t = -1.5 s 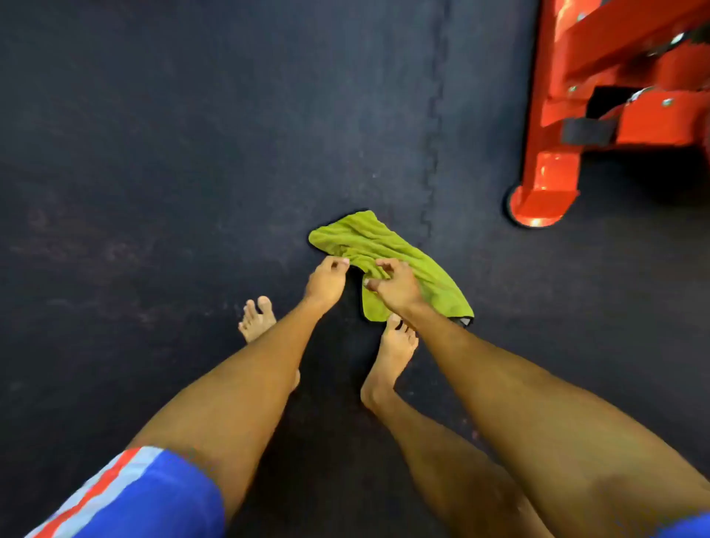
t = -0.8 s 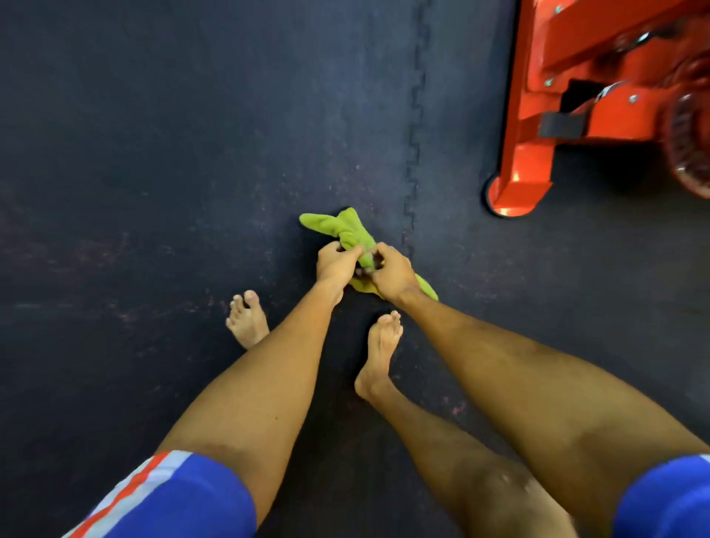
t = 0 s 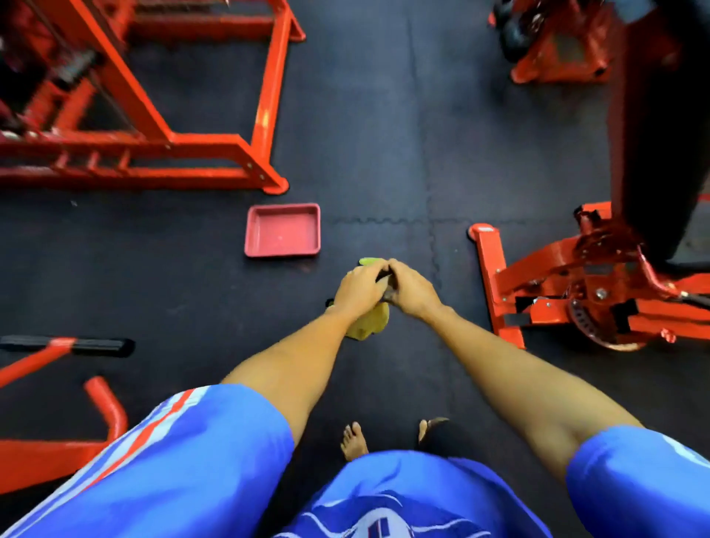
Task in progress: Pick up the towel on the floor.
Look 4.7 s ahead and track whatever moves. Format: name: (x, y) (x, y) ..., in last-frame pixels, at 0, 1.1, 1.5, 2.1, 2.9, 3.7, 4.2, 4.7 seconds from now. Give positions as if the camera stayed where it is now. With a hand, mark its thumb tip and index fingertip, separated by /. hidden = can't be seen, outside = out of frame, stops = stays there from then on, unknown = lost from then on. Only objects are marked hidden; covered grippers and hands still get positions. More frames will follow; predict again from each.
green and gray towel: (371, 306) outside outside outside outside outside outside outside
left hand: (385, 274)/(385, 266) outside outside outside outside outside outside outside
right hand: (380, 290)/(383, 271) outside outside outside outside outside outside outside

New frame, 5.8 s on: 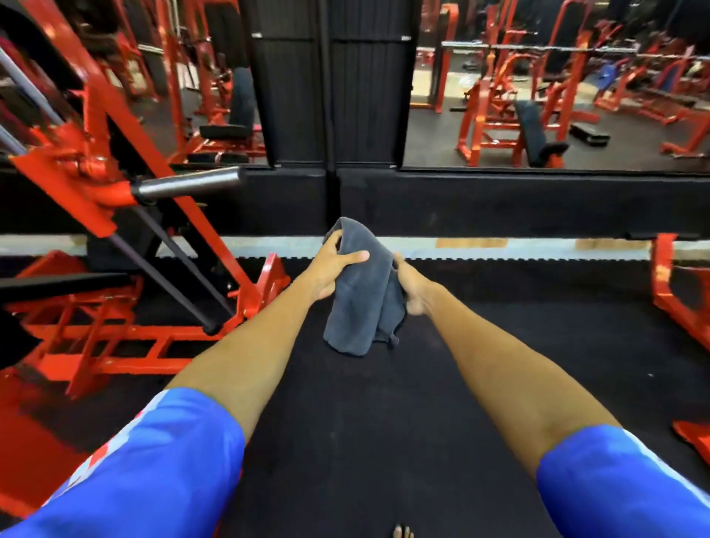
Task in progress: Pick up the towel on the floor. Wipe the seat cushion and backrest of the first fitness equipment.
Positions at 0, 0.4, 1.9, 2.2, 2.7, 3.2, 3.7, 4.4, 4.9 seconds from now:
green and gray towel: (364, 289) (347, 238) (285, 164) (264, 156) (234, 167) (206, 174) (172, 194) (160, 202) (153, 204)
left hand: (371, 252)/(354, 234) (346, 214)/(329, 202) (274, 147)/(276, 149) (260, 149)/(254, 154) (220, 162)/(222, 166) (195, 174)/(198, 176) (170, 196)/(171, 199) (147, 215)/(149, 216) (138, 213)/(130, 214)
right hand: (387, 249)/(367, 277) (367, 216)/(366, 212) (287, 158)/(281, 153) (263, 148)/(259, 148) (231, 158)/(228, 160) (202, 166)/(196, 167) (169, 186)/(163, 188) (153, 200)/(145, 202) (146, 208)/(140, 204)

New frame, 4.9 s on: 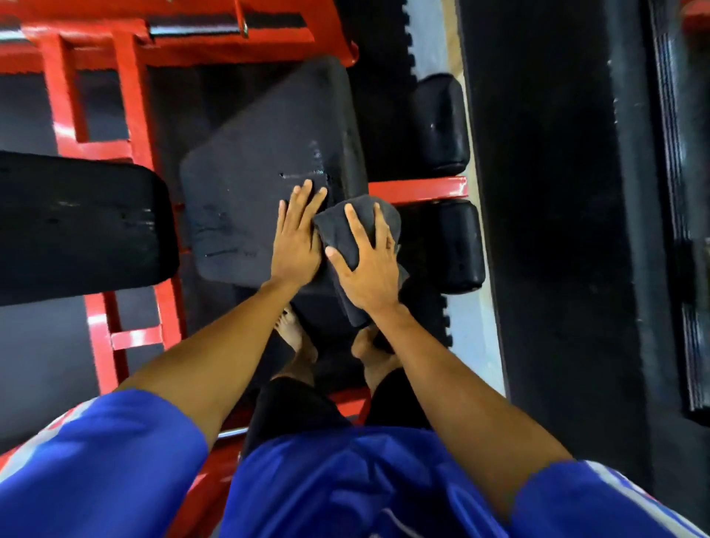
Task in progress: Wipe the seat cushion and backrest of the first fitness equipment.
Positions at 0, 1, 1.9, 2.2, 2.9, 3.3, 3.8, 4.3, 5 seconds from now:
green and gray towel: (357, 251) (368, 267) (375, 259) (368, 261) (363, 198) (359, 219) (366, 194) (368, 200) (361, 174)
left hand: (319, 221)/(320, 192) (319, 219)/(317, 190) (324, 216)/(322, 183) (326, 216)/(324, 183) (319, 159)/(316, 126) (319, 146)/(316, 115) (317, 146)/(312, 117) (316, 146)/(314, 117) (306, 120)/(306, 101)
right hand: (330, 247)/(354, 207) (347, 253)/(377, 232) (375, 237)/(376, 244) (369, 232)/(381, 223) (361, 171)/(372, 167) (352, 183)/(369, 160) (333, 207)/(350, 169) (336, 207)/(351, 173) (326, 163)/(340, 123)

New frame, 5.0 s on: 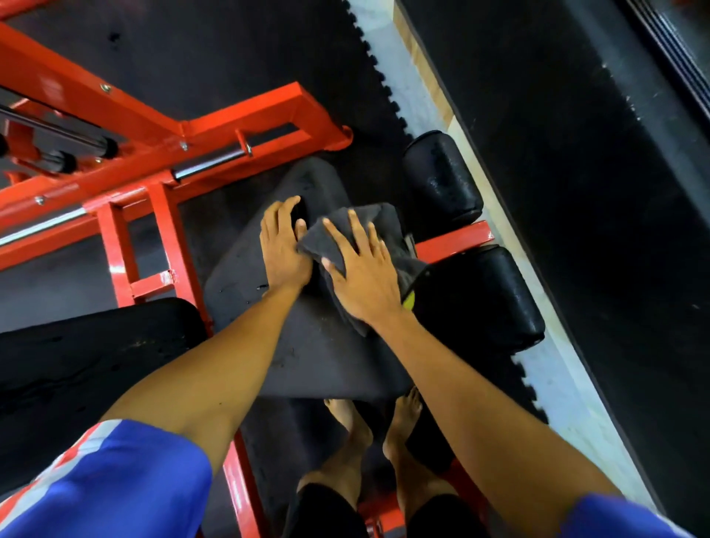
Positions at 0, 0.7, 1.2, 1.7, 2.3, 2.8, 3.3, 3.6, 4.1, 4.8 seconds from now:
green and gray towel: (364, 258) (335, 197) (329, 191) (333, 196) (341, 219) (332, 212) (320, 213) (304, 192) (314, 214) (351, 310)
left hand: (300, 222)/(297, 203) (297, 224)/(289, 198) (297, 223)/(290, 197) (296, 225)/(290, 197) (288, 235)/(271, 215) (283, 269)/(263, 251) (289, 290)/(267, 280) (294, 299)/(272, 289) (301, 313)/(278, 302) (309, 347)/(286, 334)
right hand: (326, 258)/(330, 216) (309, 187)/(309, 156) (300, 175)/(304, 154) (304, 180)/(319, 153) (308, 228)/(303, 191) (317, 261)/(291, 238) (311, 275)/(283, 251) (281, 226)/(267, 207) (295, 254)/(277, 230) (316, 354)/(309, 317)

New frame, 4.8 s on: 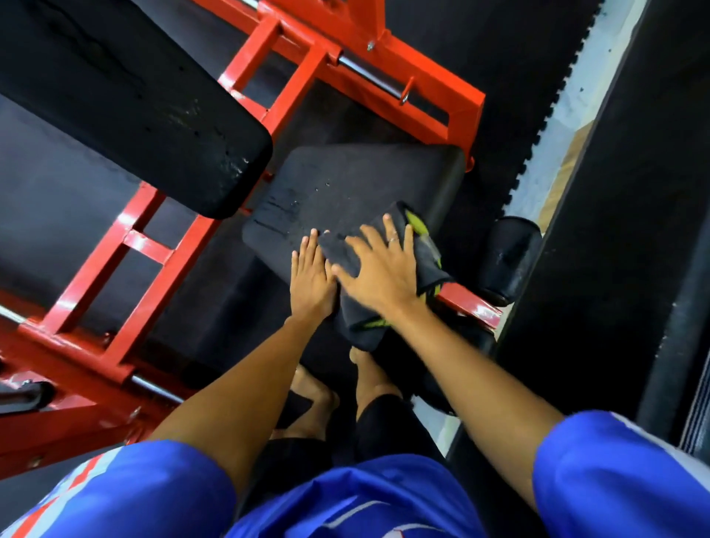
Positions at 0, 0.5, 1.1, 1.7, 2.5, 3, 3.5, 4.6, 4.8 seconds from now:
green and gray towel: (386, 266) (381, 265) (365, 247) (391, 190) (371, 172) (371, 153) (356, 154) (327, 181) (317, 186)
left hand: (332, 258)/(322, 236) (322, 262)/(316, 240) (314, 265)/(301, 242) (318, 243)/(300, 228) (314, 223)/(291, 211) (315, 221)/(291, 210) (315, 219)/(292, 209) (285, 221)/(262, 216) (284, 221)/(258, 220)
right hand: (337, 266)/(354, 241) (348, 272)/(357, 238) (332, 259)/(330, 225) (360, 203)/(356, 171) (347, 181)/(331, 165) (355, 158)/(356, 126) (344, 159)/(338, 131) (317, 203)/(297, 194) (302, 202)/(282, 188)

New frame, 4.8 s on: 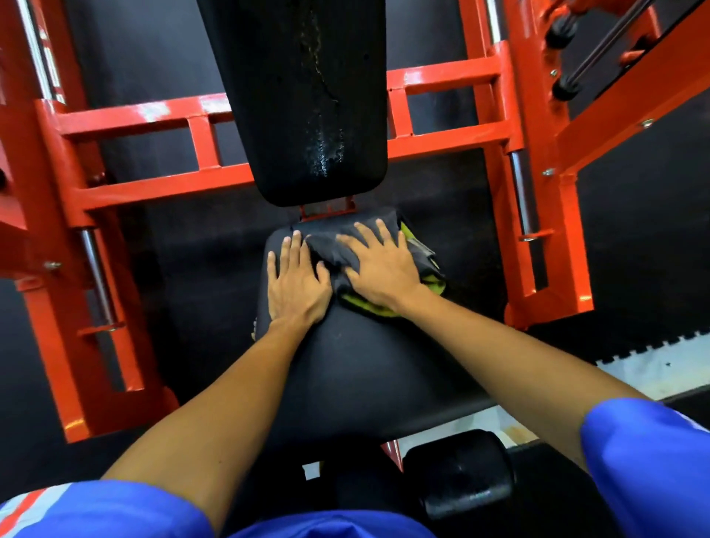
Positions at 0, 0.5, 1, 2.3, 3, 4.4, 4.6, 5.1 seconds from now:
green and gray towel: (375, 264) (375, 228) (365, 254) (330, 261) (308, 238) (322, 294) (310, 331) (317, 329)
left hand: (317, 264)/(299, 237) (315, 261)/(298, 235) (312, 260)/(296, 234) (290, 288)/(266, 263) (293, 286)/(266, 261) (275, 369)/(250, 360) (270, 374)/(250, 363) (265, 389)/(247, 377)
right hand: (349, 266)/(346, 233) (334, 219)/(350, 203) (329, 258)/(339, 230) (296, 266)/(288, 235) (279, 236)/(276, 216) (306, 303)/(286, 275) (280, 353)/(268, 316) (286, 361)/(273, 323)

